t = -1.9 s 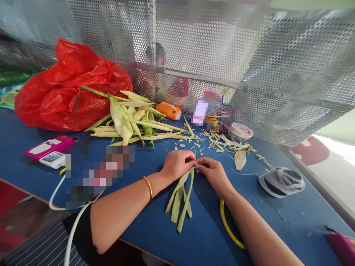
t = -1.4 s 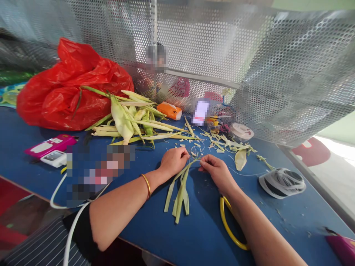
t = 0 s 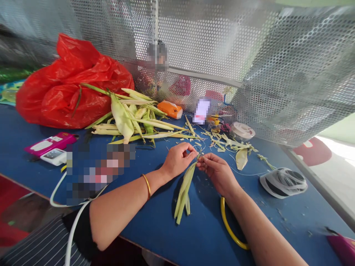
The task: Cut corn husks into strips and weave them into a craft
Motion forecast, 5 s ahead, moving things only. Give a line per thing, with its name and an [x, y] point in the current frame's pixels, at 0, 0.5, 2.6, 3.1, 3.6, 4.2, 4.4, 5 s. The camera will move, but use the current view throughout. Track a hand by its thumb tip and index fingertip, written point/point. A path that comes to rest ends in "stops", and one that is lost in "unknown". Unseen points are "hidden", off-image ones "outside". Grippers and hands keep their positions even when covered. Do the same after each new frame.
bundle of green corn husk strips: [185, 189] [182, 194] [180, 198] [180, 199] [180, 198] stops
thin white string: [199, 154] [198, 157] [200, 164] [200, 164] [200, 163] [200, 164] [198, 166] [200, 160]
left hand: [196, 152]/[195, 156] [198, 154]/[194, 158] [199, 163]/[198, 168] [199, 164]/[198, 169] [199, 163]/[198, 168] [201, 163]/[198, 165] stops

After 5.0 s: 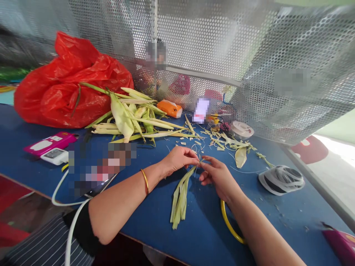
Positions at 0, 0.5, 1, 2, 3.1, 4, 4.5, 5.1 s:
thin white string: [200, 159] [200, 159] [199, 161] [201, 160] [203, 166] [208, 156] [201, 157] [198, 156]
left hand: [201, 163]/[198, 162] [198, 162]/[198, 161] [194, 160]/[196, 162] [199, 158]/[198, 160] [205, 163]/[200, 164] [204, 161]/[201, 163] [201, 156]/[199, 158] [201, 151]/[200, 160]
right hand: [198, 162]/[202, 157] [198, 163]/[200, 160] [198, 164]/[202, 163] [200, 160]/[201, 161] [205, 158]/[208, 161] [216, 151]/[215, 153] [197, 162]/[202, 152] [197, 161]/[197, 165]

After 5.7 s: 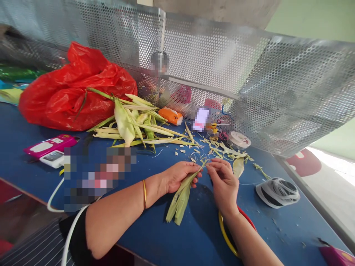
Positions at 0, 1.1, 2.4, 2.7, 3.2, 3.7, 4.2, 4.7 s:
bundle of green corn husk strips: [183, 195] [182, 187] stops
scissors with red and yellow handles: [230, 222] [230, 222] [206, 214] [202, 212] [202, 211] [202, 210] [200, 208] [206, 209]
thin white string: [206, 164] [204, 165] [197, 165] [196, 164] [196, 164] hidden hidden hidden
left hand: [204, 168]/[202, 171] [196, 158]/[196, 161] [193, 154]/[196, 159] [191, 154]/[195, 158] [191, 155]/[195, 159] [190, 154]/[195, 160] [193, 156]/[197, 162] [191, 155]/[194, 159]
right hand: [209, 166]/[207, 167] [216, 171]/[217, 168] [212, 197]/[192, 196] [205, 194]/[189, 193] [205, 193]/[189, 193] [206, 194]/[191, 194] [201, 192]/[189, 193] [211, 193]/[195, 191]

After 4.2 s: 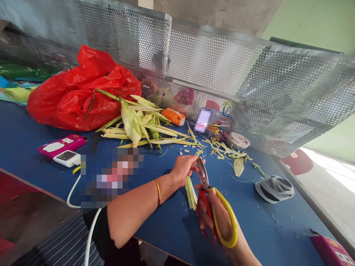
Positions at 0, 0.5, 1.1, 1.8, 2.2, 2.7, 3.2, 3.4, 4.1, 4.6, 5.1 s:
bundle of green corn husk strips: [190, 185] [189, 185] [184, 177] [177, 167] [176, 165] [178, 167] [176, 166] [176, 163] [178, 169] [179, 172] [184, 172]
scissors with red and yellow handles: [210, 201] [215, 202] [223, 185] [218, 170] [218, 170] [213, 169] [225, 179] [209, 200] [227, 192] [216, 176] [225, 174]
left hand: [198, 156]/[203, 161] [196, 154]/[200, 158] [187, 150]/[190, 152] [180, 140]/[181, 140] [178, 139]/[179, 139] [178, 138]/[180, 139] [178, 139]/[179, 139] [177, 137]/[179, 138] [180, 141]/[182, 142] [183, 144]/[184, 145] [189, 146]/[192, 146]
right hand: [209, 187]/[197, 189] [218, 189]/[201, 187] [216, 182]/[215, 179] [210, 170]/[209, 165] [209, 169]/[210, 164] [207, 168]/[207, 163] [218, 177]/[218, 172] [204, 200]/[197, 187] [222, 192]/[217, 183] [214, 177]/[213, 171] [221, 170]/[222, 169]

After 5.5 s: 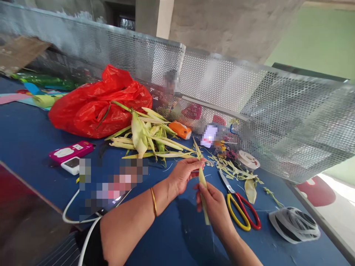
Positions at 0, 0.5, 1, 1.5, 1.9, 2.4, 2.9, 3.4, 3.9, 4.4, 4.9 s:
bundle of green corn husk strips: [203, 185] [210, 196] [197, 198] [199, 203] [197, 204] [196, 202] [194, 202] [194, 204] [193, 203] [194, 207] [198, 198]
left hand: [206, 163]/[205, 161] [206, 160]/[208, 164] [217, 175]/[215, 177] [224, 183]/[219, 184] [223, 184]/[217, 185] [215, 180]/[212, 182] [213, 177]/[211, 180] [214, 180]/[212, 183] [212, 178]/[210, 182] [218, 184]/[215, 187] [213, 171]/[208, 171]
right hand: [196, 181]/[193, 190] [205, 183]/[199, 193] [220, 175]/[214, 174] [227, 173]/[218, 177] [218, 176]/[214, 181] [215, 178]/[214, 185] [216, 178]/[214, 183] [219, 179]/[217, 183] [220, 177]/[219, 177] [215, 177]/[214, 182] [210, 179]/[202, 179]

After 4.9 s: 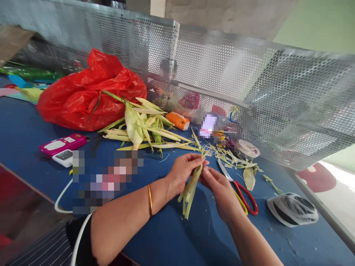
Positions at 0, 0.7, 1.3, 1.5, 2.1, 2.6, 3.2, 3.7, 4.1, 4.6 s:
bundle of green corn husk strips: [192, 186] [208, 192] [213, 200] [214, 192] [209, 185] [216, 168] [197, 179] [199, 174] [206, 187] [206, 189]
left hand: [208, 160]/[203, 159] [201, 156]/[198, 158] [202, 151]/[209, 163] [199, 149]/[207, 161] [194, 146]/[203, 156] [206, 169]/[216, 182] [200, 160]/[206, 160] [203, 160]/[207, 166] [208, 163]/[218, 176] [216, 176]/[218, 178]
right hand: [205, 167]/[198, 167] [200, 170]/[199, 173] [201, 171]/[196, 177] [206, 172]/[201, 174] [207, 177]/[203, 184] [215, 167]/[212, 168] [208, 192]/[209, 205] [221, 173]/[224, 186] [214, 163]/[209, 175] [217, 163]/[215, 160]

